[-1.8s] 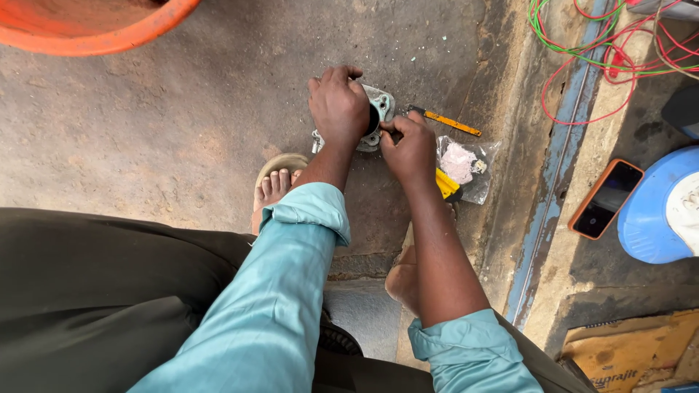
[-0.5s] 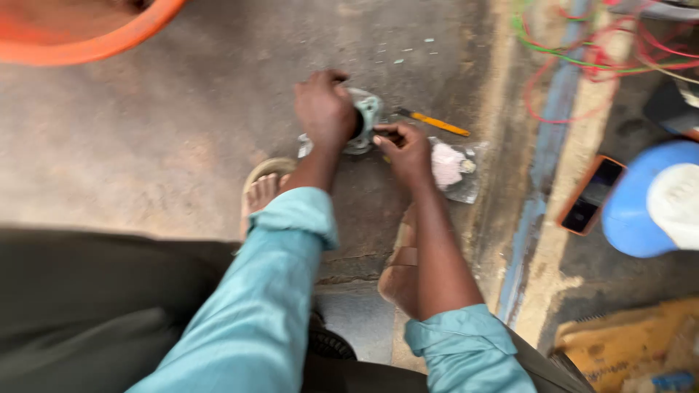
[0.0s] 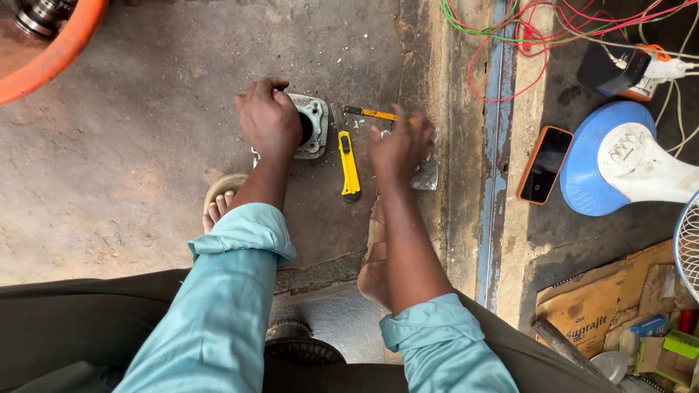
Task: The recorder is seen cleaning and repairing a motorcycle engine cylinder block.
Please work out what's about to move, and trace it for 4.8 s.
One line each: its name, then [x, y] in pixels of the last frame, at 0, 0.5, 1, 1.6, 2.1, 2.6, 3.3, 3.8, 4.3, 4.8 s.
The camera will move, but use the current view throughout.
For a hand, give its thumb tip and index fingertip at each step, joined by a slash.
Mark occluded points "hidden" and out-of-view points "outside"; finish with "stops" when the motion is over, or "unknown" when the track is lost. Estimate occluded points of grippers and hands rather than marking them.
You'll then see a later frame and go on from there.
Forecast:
clear plastic bag with pink contents: [421, 169] [392, 157] [424, 113] [401, 114] [400, 126] [395, 101] [380, 62] stops
right hand: [376, 131]/[398, 105] [394, 138]/[407, 144] [434, 119]/[446, 99] [406, 124]/[407, 118] [398, 138]/[401, 135] [381, 116]/[412, 110] [415, 97]/[389, 79] [517, 155]/[436, 158] [346, 100]/[357, 80] [338, 139]/[356, 117]

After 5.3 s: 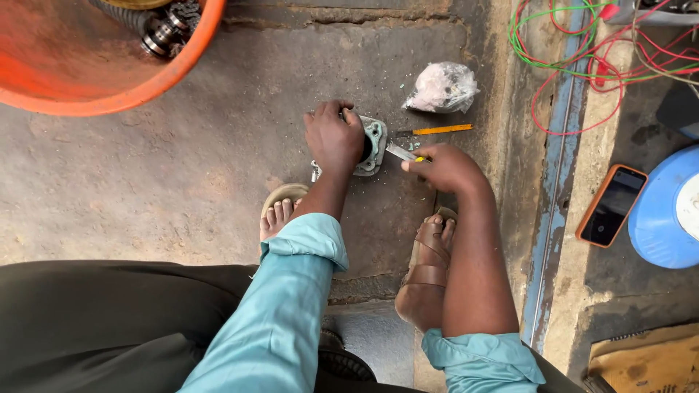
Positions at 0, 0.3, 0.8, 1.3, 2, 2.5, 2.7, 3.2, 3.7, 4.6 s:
yellow utility knife: [424, 160] [416, 174] [412, 159] [424, 177] [427, 180] [425, 184] stops
right hand: [409, 171]/[413, 158] [399, 152]/[403, 141] [386, 149]/[388, 130] [384, 149]/[382, 136] [385, 152]/[386, 146] [385, 157]/[386, 151] [384, 157]/[386, 150] [384, 158]/[387, 153] [382, 159]/[387, 154] [382, 151]/[389, 147]

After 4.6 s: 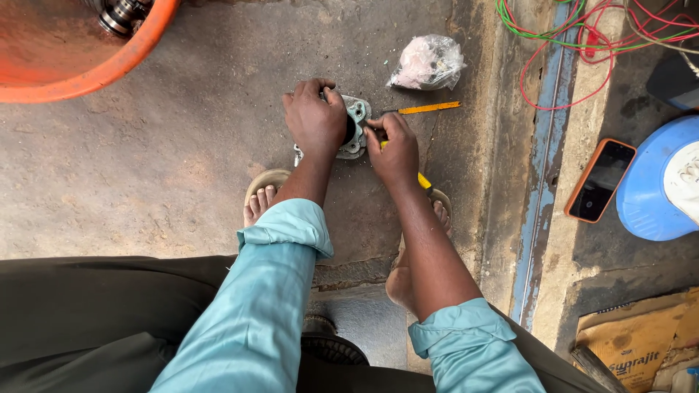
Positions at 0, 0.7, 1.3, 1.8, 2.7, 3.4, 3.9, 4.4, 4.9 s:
yellow utility knife: [405, 164] [401, 165] [395, 174] [383, 162] [400, 165] stops
smartphone in orange case: [601, 180] [601, 180] [601, 180] [601, 180] [601, 180] [614, 172] stops
right hand: [365, 130]/[372, 126] [365, 131]/[372, 127] [364, 135]/[372, 133] [363, 138]/[369, 136] [506, 133]/[559, 132] [563, 173]/[641, 176] [563, 176]/[657, 185] [564, 176]/[655, 184] [564, 175]/[651, 185]

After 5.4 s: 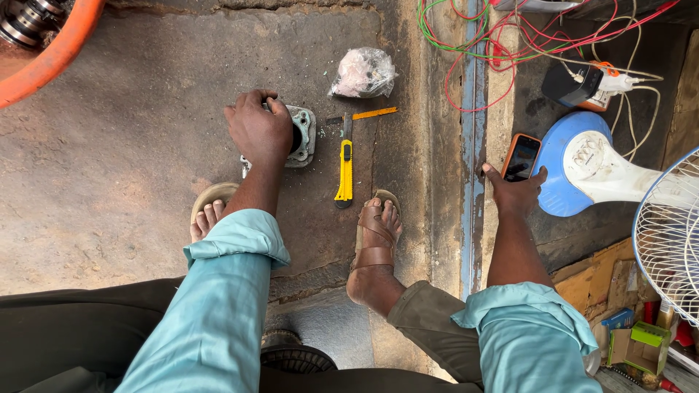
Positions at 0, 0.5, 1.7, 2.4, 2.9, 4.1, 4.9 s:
right hand: [483, 168]/[549, 170] [483, 171]/[544, 188] [494, 182]/[533, 189] [495, 181]/[518, 191] stops

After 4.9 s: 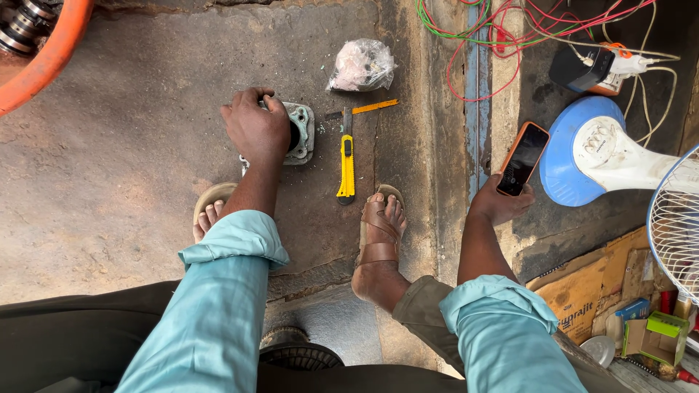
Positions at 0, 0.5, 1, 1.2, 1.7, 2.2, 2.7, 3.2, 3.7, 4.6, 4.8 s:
yellow utility knife: [347, 167] [347, 167] [347, 167] [347, 167] [347, 157] [351, 127] [378, 152] [367, 148] [370, 160] [368, 173] [366, 171]
smartphone in orange case: [522, 159] [522, 159] [520, 160] [518, 160] [535, 153] stops
metal engine cylinder block: [284, 133] [284, 133] [284, 133] [283, 133] [277, 122] [289, 117] [295, 120] [290, 122] [289, 120] [296, 127] [295, 125]
left hand: [267, 102]/[268, 97] [266, 102]/[268, 97] [266, 103]/[267, 98] [267, 100]/[267, 96] [276, 90]/[264, 85] [284, 169]/[284, 84] [291, 126]/[297, 77] [290, 119]/[293, 77] [288, 122]/[290, 80] [286, 154]/[302, 90] [289, 153]/[303, 88]
right hand: [499, 175]/[529, 187] [498, 175]/[527, 186] [496, 175]/[526, 186] [518, 171]/[548, 197] [348, 122]/[364, 120] [335, 128]/[344, 124] [319, 115]/[319, 94] [321, 119]/[317, 106] [322, 130]/[320, 115] [323, 137]/[322, 123] [322, 138]/[322, 122]

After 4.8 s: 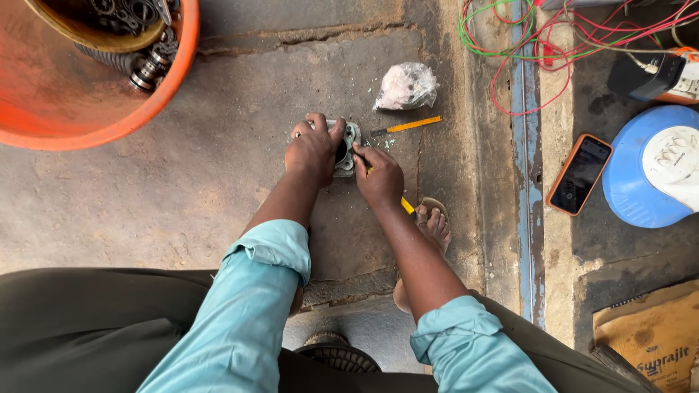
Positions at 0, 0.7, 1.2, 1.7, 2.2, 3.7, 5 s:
left hand: [327, 172]/[340, 115] [325, 154]/[337, 112] [325, 148]/[338, 114] [324, 156]/[335, 112] [325, 161]/[337, 114] [323, 163]/[332, 111] [326, 155]/[339, 107]

